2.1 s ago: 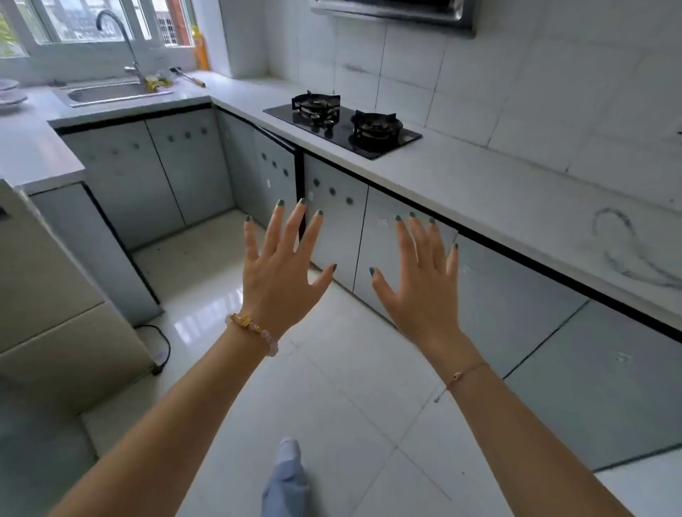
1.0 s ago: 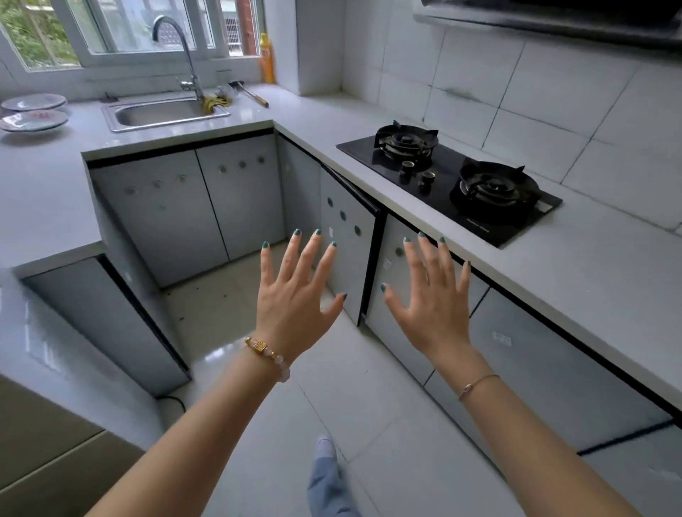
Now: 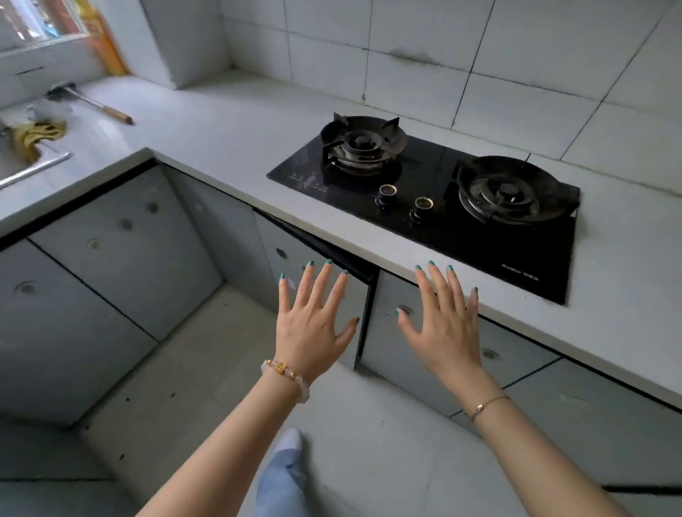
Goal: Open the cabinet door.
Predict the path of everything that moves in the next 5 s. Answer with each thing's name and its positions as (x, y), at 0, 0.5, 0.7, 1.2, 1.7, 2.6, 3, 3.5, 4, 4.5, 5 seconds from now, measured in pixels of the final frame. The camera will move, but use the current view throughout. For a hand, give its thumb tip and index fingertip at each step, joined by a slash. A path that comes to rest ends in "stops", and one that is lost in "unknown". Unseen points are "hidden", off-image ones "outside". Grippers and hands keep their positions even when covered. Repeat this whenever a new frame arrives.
grey cabinet door with three vents: (317, 284) (317, 284) (317, 284) (312, 286) (289, 294) (244, 298) (244, 296) (252, 297) (259, 304) (220, 295) (219, 294)
left hand: (354, 320)/(338, 283) (312, 278)/(314, 254) (305, 280)/(308, 260) (300, 295)/(302, 274) (286, 316)/(284, 293) (175, 311)/(181, 286) (180, 303)/(188, 281) (214, 312)/(215, 278) (226, 327)/(218, 306) (131, 302)/(137, 301) (140, 293)/(149, 279)
right hand: (402, 310)/(420, 276) (353, 287)/(380, 272) (348, 283)/(372, 270) (372, 288)/(373, 275) (342, 321)/(324, 309) (189, 342)/(181, 337) (201, 340)/(183, 335) (230, 340)/(212, 336) (277, 304)/(263, 302) (250, 286)/(241, 284) (246, 276)/(238, 275)

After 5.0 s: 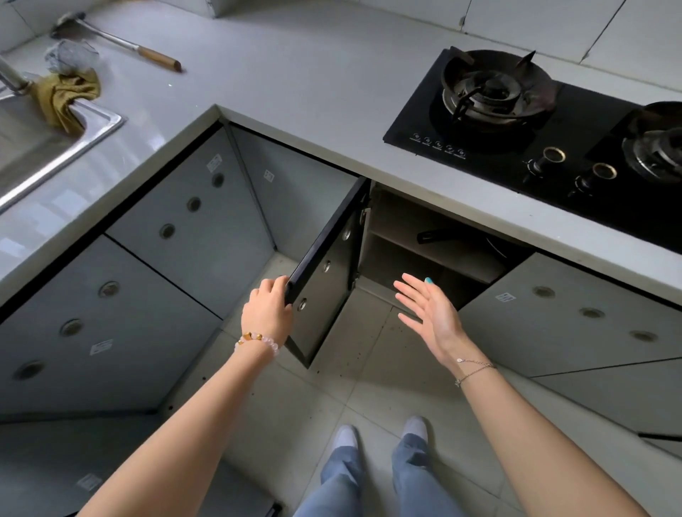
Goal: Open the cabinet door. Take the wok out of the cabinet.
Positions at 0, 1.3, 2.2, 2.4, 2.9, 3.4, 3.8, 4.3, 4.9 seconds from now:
grey cabinet door with three vents: (578, 323) (578, 323) (581, 392) (587, 408) (604, 423) (620, 432) (619, 442) stops
left hand: (283, 303)/(283, 283) (451, 239)/(467, 246) (479, 265)/(503, 283) (499, 282)/(520, 302) (555, 351)/(578, 373) (574, 410)/(598, 430) (568, 406)/(591, 420) (496, 372)/(520, 380) (418, 265)/(435, 273)
right hand: (425, 281)/(400, 275) (593, 277)/(556, 262) (670, 449)/(613, 416) outside/(654, 470) outside outside outside outside/(661, 429) (537, 315)/(530, 306)

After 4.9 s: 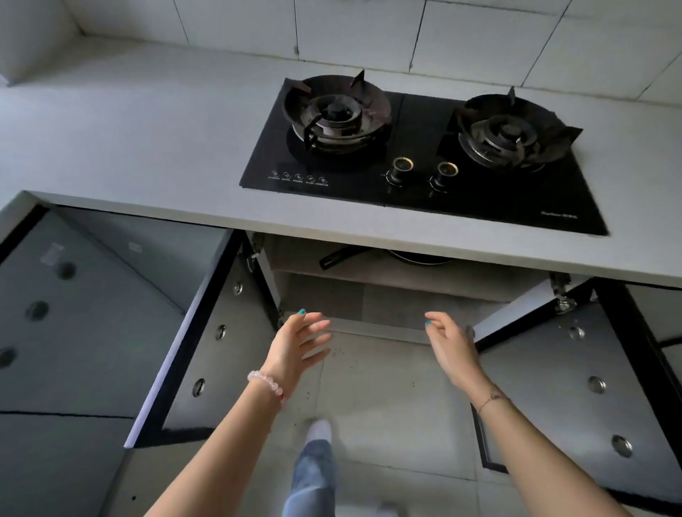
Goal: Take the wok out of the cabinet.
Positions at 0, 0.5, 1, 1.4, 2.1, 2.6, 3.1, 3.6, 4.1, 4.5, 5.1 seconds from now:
black wok with long handle: (421, 256) (421, 256) (421, 256) (421, 256) (421, 256) (421, 256) (421, 256) (421, 256) (415, 263) (412, 268) (407, 273)
glass lid with black knob: hidden hidden (417, 256) (417, 256) (417, 256) (417, 256) (417, 256) (417, 256) (415, 261) (411, 266) (406, 271)
left hand: (304, 313)/(323, 316) (316, 295)/(315, 294) (301, 319)/(310, 320) (289, 333)/(300, 333) (298, 332)/(309, 332) (330, 328)/(342, 329) (370, 306)/(382, 313) (391, 313)/(397, 316) (388, 337)/(382, 333) (388, 350)/(381, 346) (382, 367)/(377, 361)
right hand: (431, 323)/(425, 314) (381, 307)/(381, 302) (352, 275)/(337, 277) (341, 261)/(330, 261) (366, 283)/(353, 284) (391, 309)/(375, 314) (387, 335)/(377, 331) (426, 325)/(406, 320) (401, 289)/(382, 292) (378, 297)/(382, 300) (373, 309)/(380, 318)

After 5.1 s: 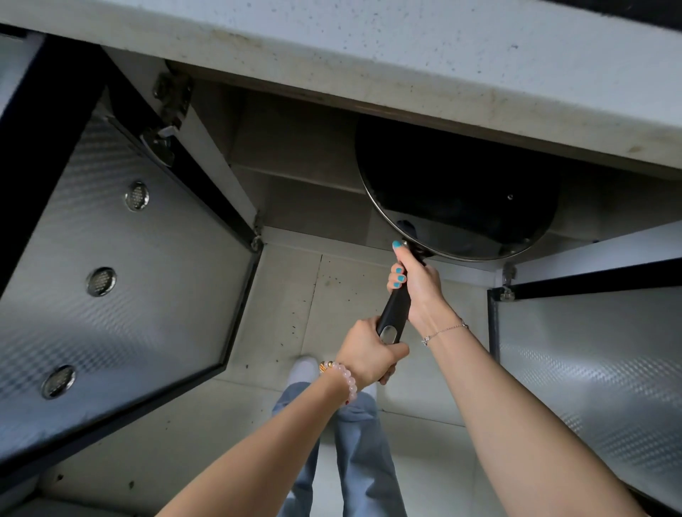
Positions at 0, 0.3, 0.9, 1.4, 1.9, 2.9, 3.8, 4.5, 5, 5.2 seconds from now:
black wok with long handle: (457, 187) (446, 198) (384, 269) (410, 356) outside hidden hidden outside outside outside
glass lid with black knob: (457, 183) (445, 194) (384, 263) (410, 349) outside hidden hidden outside outside outside
left hand: (396, 349)/(390, 341) (391, 379)/(382, 369) outside/(330, 513) outside outside unknown
right hand: (391, 247)/(401, 264) (377, 280)/(392, 291) (325, 387)/(342, 404) (365, 514)/outside outside unknown

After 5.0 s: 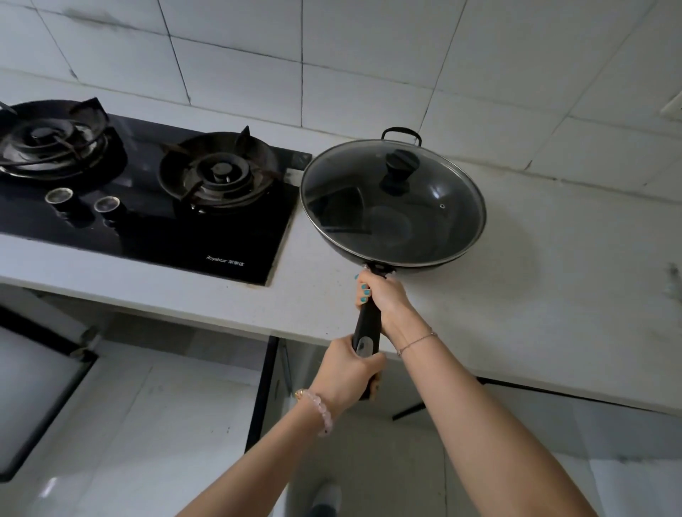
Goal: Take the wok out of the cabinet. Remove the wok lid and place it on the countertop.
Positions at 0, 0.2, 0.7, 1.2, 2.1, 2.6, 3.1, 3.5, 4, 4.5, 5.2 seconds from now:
grey cabinet door with three vents: (272, 410) (272, 410) (272, 410) (272, 410) (273, 401) (236, 404) (207, 357) (197, 354) stops
left hand: (380, 360)/(370, 357) (376, 358)/(367, 355) (380, 364)/(372, 365) (376, 380)/(367, 374) (228, 482)/(262, 478) (135, 464)/(183, 458) (137, 371)/(188, 361) (266, 338)/(288, 338) (338, 300)/(344, 299) (335, 273)/(342, 276) (307, 247)/(317, 249)
right hand: (355, 280)/(358, 282) (351, 281)/(355, 283) (352, 283)/(357, 289) (372, 312)/(362, 311) (377, 367)/(363, 369) (345, 349)/(332, 351) (326, 347)/(315, 348) (371, 325)/(354, 322) (410, 195)/(409, 181) (381, 173)/(391, 150) (380, 174)/(394, 163)

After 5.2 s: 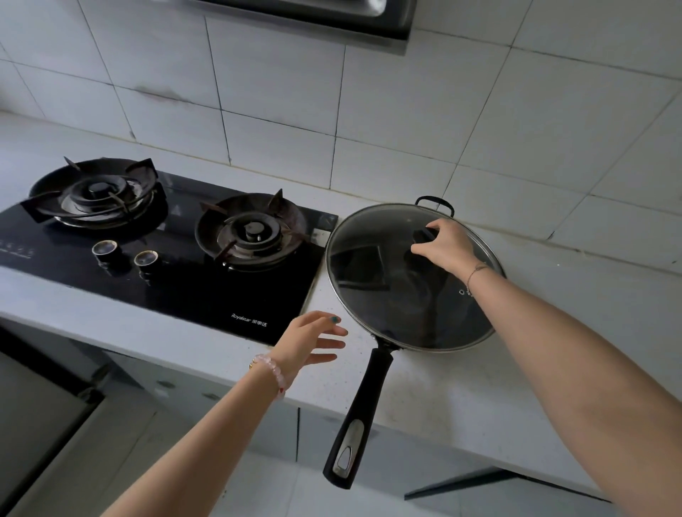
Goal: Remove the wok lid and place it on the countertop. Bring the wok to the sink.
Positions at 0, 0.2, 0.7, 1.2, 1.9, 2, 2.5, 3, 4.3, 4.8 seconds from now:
glass lid with black knob: (415, 275) (418, 269) (516, 279) (626, 335) (591, 361) (587, 361) (567, 345) (554, 348) (545, 353) (545, 353)
left hand: (334, 320)/(344, 321) (332, 306)/(345, 307) (374, 292)/(392, 294) (483, 298)/(498, 302) (513, 312)/(527, 314) (511, 311)/(525, 313) (509, 310)/(523, 310) (490, 307)/(503, 307) (353, 318)/(367, 321) (357, 348)/(369, 365)
right hand: (407, 248)/(420, 236) (416, 242)/(429, 229) (521, 248)/(535, 239) (636, 303)/(652, 305) (588, 332)/(600, 324) (585, 331)/(598, 323) (566, 317)/(581, 309) (552, 318)/(564, 309) (401, 377)/(382, 391) (325, 425)/(325, 432)

